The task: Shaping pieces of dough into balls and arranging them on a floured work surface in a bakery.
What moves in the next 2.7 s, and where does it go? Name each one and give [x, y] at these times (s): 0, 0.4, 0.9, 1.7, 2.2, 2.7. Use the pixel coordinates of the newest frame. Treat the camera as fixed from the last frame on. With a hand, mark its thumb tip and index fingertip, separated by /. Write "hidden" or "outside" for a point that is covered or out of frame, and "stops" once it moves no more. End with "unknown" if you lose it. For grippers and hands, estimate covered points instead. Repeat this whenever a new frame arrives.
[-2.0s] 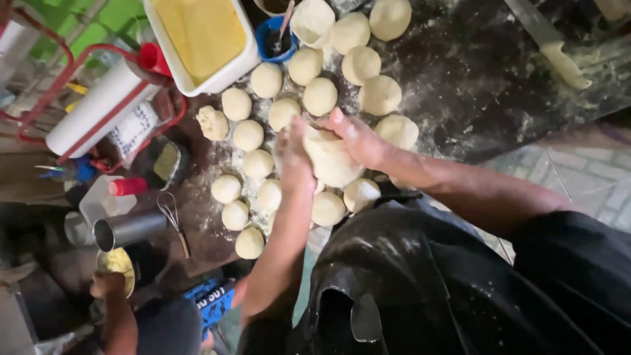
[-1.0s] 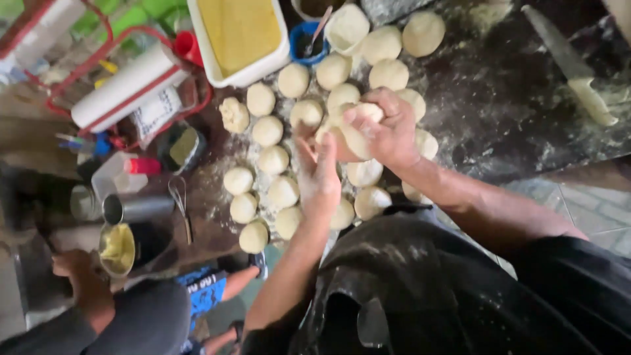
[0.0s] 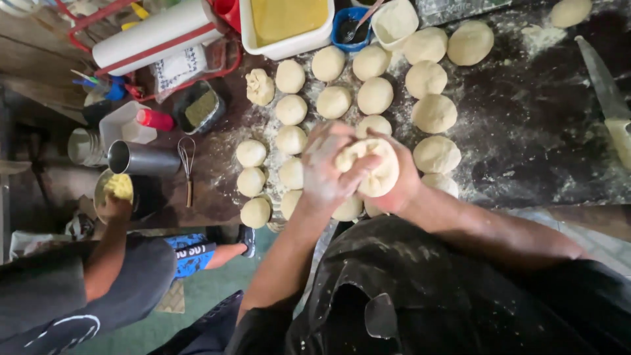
smooth pale dough ball: [370, 166] [344, 142] [355, 151] [338, 150] [289, 153] [274, 124]
left hand: [381, 166]/[360, 143] [342, 148]/[332, 129] [345, 153]/[338, 120] [318, 145]/[317, 128] [273, 139]/[284, 134] [253, 124]/[251, 118]
right hand: [373, 130]/[359, 143] [401, 122]/[372, 96] [365, 158]/[354, 117] [324, 145]/[324, 124] [273, 163]/[276, 127] [320, 158]/[328, 149]

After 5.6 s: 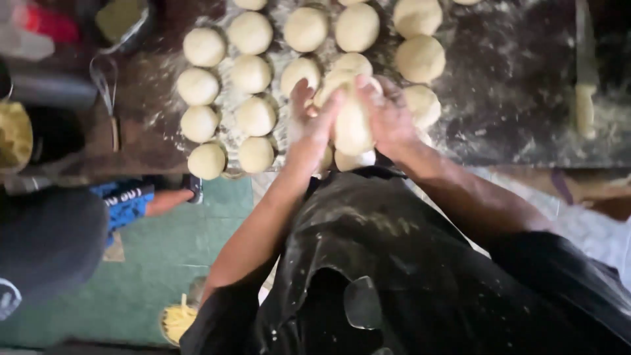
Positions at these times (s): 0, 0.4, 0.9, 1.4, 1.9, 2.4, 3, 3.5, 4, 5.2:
pale lump of dough: [350, 116] [340, 116] [317, 94] [471, 84] [414, 99] [395, 73] [410, 106] [417, 131] [426, 120] [307, 92]
left hand: [339, 89]/[312, 82] [310, 73]/[324, 72] [277, 52]/[310, 51] [265, 135]/[276, 141] [355, 90]/[364, 98] [367, 31]/[380, 27] [404, 59]/[421, 67] [427, 100]/[427, 86] [447, 131]/[422, 75] [308, 79]/[309, 54]
right hand: [366, 78]/[360, 89] [367, 83]/[357, 75] [334, 79]/[335, 56] [459, 123]/[451, 103] [445, 82]/[446, 72] [425, 41]/[431, 27] [449, 81]/[438, 75] [483, 125]/[469, 78] [516, 69]/[445, 39] [339, 106]/[317, 58]

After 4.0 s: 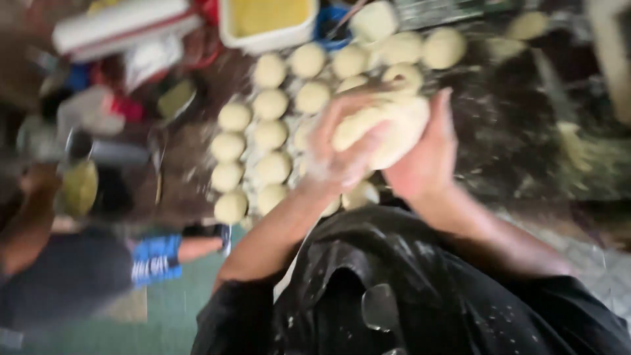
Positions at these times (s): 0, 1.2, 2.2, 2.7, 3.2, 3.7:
pale lump of dough: [385, 128] [294, 123] [237, 74] [235, 72] [233, 70] [228, 64]
left hand: [390, 126]/[363, 89] [302, 115]/[301, 96] [227, 74]/[236, 75] unknown
right hand: [447, 87]/[394, 74] [323, 129]/[305, 97] [330, 142]/[335, 140] [338, 160]/[343, 157] [360, 195]/[368, 185] [413, 185]/[419, 179]

